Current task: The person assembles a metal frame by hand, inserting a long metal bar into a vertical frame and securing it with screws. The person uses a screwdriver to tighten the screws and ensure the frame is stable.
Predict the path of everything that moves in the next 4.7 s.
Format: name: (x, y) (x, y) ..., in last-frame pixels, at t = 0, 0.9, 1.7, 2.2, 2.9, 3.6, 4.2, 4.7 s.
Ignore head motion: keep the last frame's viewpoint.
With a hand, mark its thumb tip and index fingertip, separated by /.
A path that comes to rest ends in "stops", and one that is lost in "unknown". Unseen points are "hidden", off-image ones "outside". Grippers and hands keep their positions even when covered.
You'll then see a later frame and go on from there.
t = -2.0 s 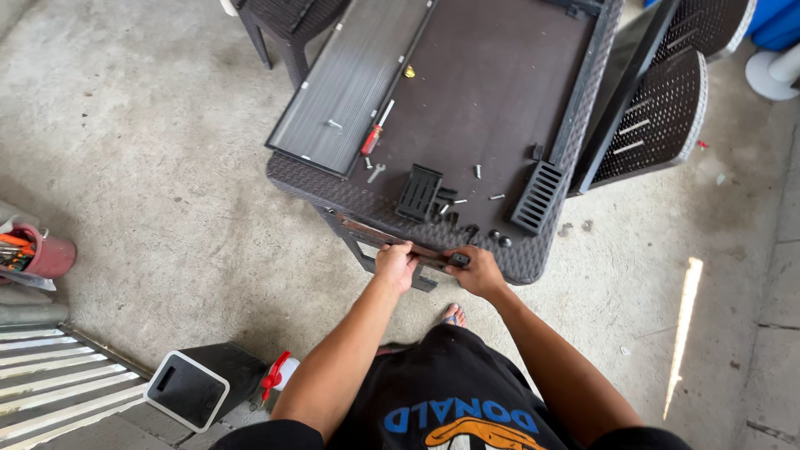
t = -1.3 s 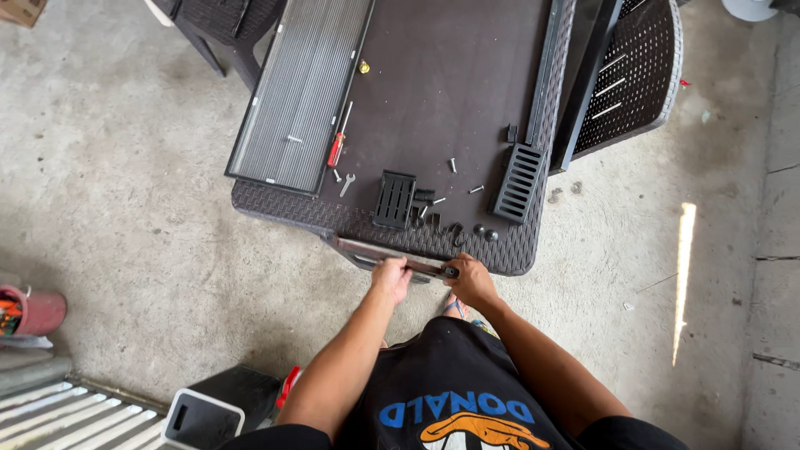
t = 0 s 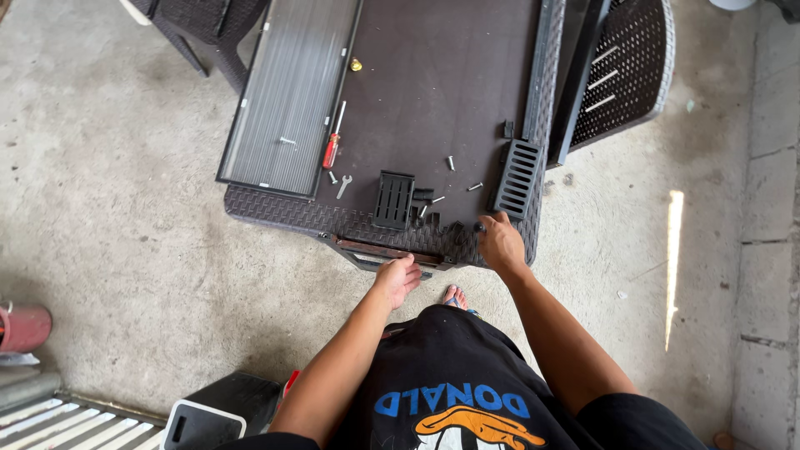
black metal side frame: (381, 256) (407, 242) stops
round black screw-in foot: (479, 226) (478, 233) (475, 245) stops
left hand: (411, 255)/(414, 259) (478, 236)/(475, 242) (468, 256)/(468, 239) (470, 246)/(466, 247) (467, 248)/(464, 246) stops
right hand: (484, 235)/(482, 219) (475, 239)/(479, 225) (479, 253)/(476, 240) (468, 259)/(479, 244) (473, 267)/(476, 233) (468, 263)/(475, 243) (469, 264)/(483, 243) (470, 264)/(474, 230)

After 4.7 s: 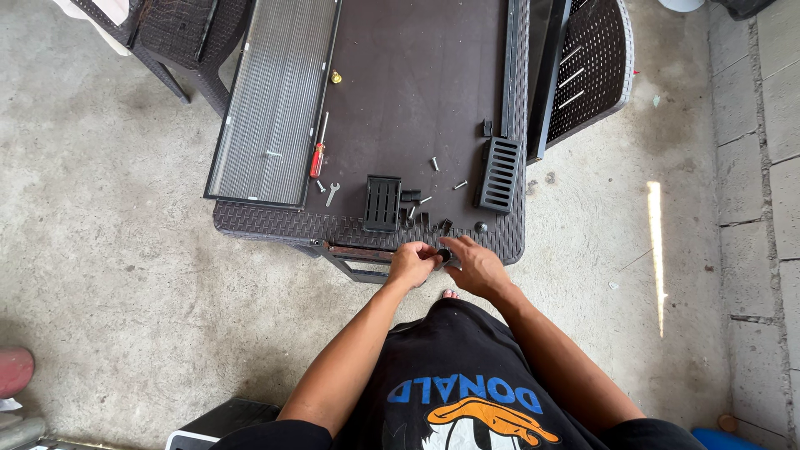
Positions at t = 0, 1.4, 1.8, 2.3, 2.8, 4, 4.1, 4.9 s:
right hand: (444, 269)/(441, 236) (439, 277)/(453, 269) (437, 275)/(452, 263) (438, 277)/(454, 260) (441, 274)/(437, 245) (442, 268)/(446, 242) (447, 269)/(438, 243) (443, 269)/(445, 241)

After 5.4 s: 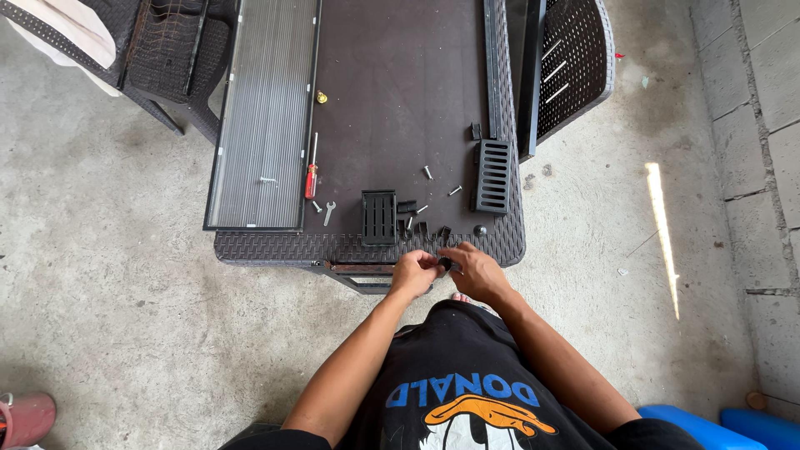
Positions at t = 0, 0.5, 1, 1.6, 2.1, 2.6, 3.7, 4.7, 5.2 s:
round black screw-in foot: (445, 264) (447, 264) (444, 268) (445, 265) (445, 263) (445, 265) (446, 269) (369, 271) (369, 271)
round black screw-in foot: (480, 230) (480, 230) (480, 230) (480, 230) (480, 230) (480, 230) (480, 230) (423, 258) (234, 291)
left hand: (442, 268)/(435, 264) (445, 268)/(440, 259) (438, 256)/(435, 253) (435, 254)/(435, 254) (436, 250)/(436, 248) (436, 256)/(436, 254) (440, 265)/(440, 262) (374, 273)/(377, 277) (308, 276)/(315, 277)
right hand: (450, 273)/(440, 250) (444, 275)/(448, 255) (442, 282)/(458, 268) (447, 277)/(442, 258) (441, 277)/(460, 264) (445, 277)/(459, 257) (443, 274)/(451, 267) (439, 252)/(451, 254) (316, 279)/(317, 275)

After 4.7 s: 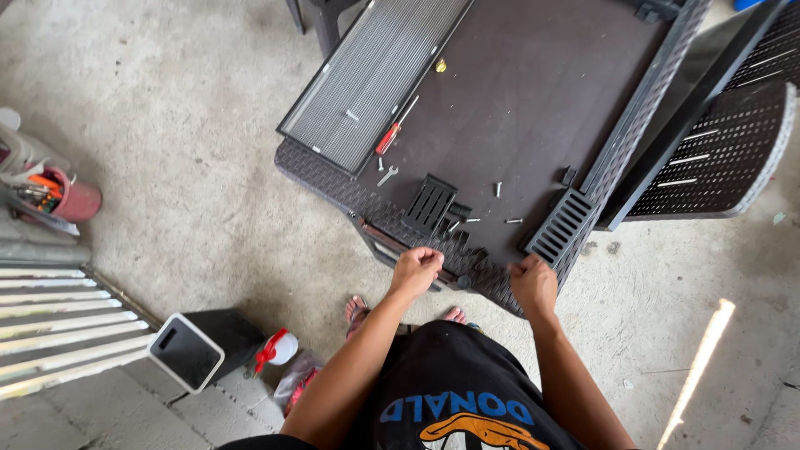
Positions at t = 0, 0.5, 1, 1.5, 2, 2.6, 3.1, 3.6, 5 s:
round black screw-in foot: (511, 269) (374, 236) (350, 209) stops
left hand: (442, 256)/(442, 260) (381, 234)/(386, 237) (372, 218)/(373, 220) (370, 210)/(371, 211) (369, 212)/(367, 215) (369, 214)/(367, 215) (367, 214)/(366, 216) (369, 216)/(366, 218) (369, 221)/(369, 219)
right hand: (511, 261)/(520, 268) (387, 239)/(390, 237) (365, 223)/(359, 207) (363, 216)/(364, 202) (356, 222)/(370, 197) (356, 220)/(364, 208) (356, 222)/(369, 212) (352, 227)/(367, 205) (356, 231)/(366, 208)

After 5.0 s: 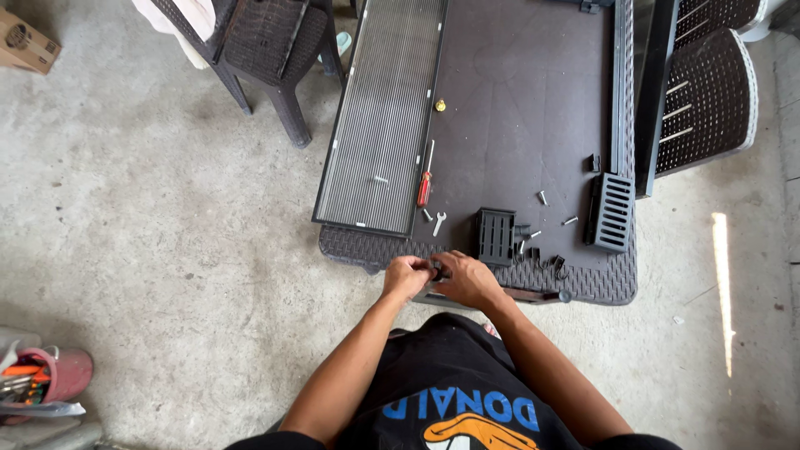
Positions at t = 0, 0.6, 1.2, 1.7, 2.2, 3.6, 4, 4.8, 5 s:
right hand: (435, 290)/(435, 261) (429, 290)/(452, 280) (432, 285)/(446, 267) (430, 283)/(440, 261) (441, 285)/(438, 253) (431, 282)/(450, 273) (430, 282)/(451, 272) (429, 280)/(434, 254) (425, 279)/(443, 268)

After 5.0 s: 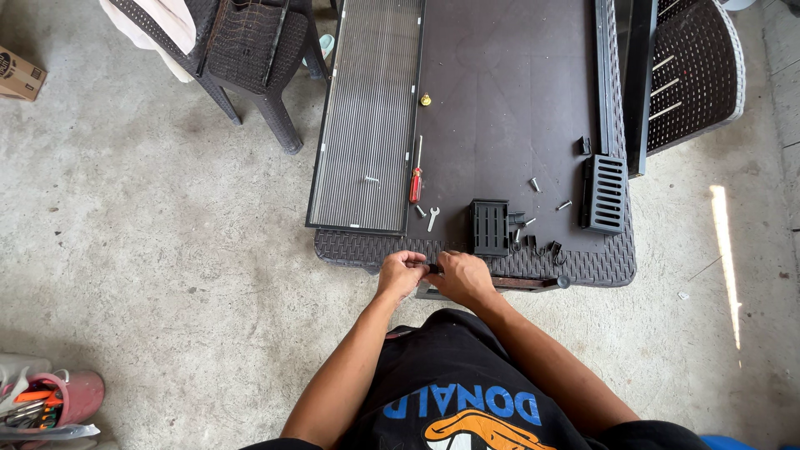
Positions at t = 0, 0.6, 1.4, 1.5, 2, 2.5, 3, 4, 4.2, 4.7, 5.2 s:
left hand: (427, 269)/(426, 259) (428, 269)/(426, 259) (432, 268)/(431, 259) (431, 268)/(428, 259) (433, 269)/(430, 259) (434, 270)/(429, 254) (430, 271)/(434, 256) (703, 410)/(693, 404) (777, 378)/(768, 375) outside outside
right hand: (428, 281)/(445, 268) (437, 280)/(431, 258) (433, 278)/(436, 261) (431, 282)/(450, 270) (439, 283)/(433, 256) (435, 280)/(439, 274) (435, 283)/(437, 277) outside outside outside outside

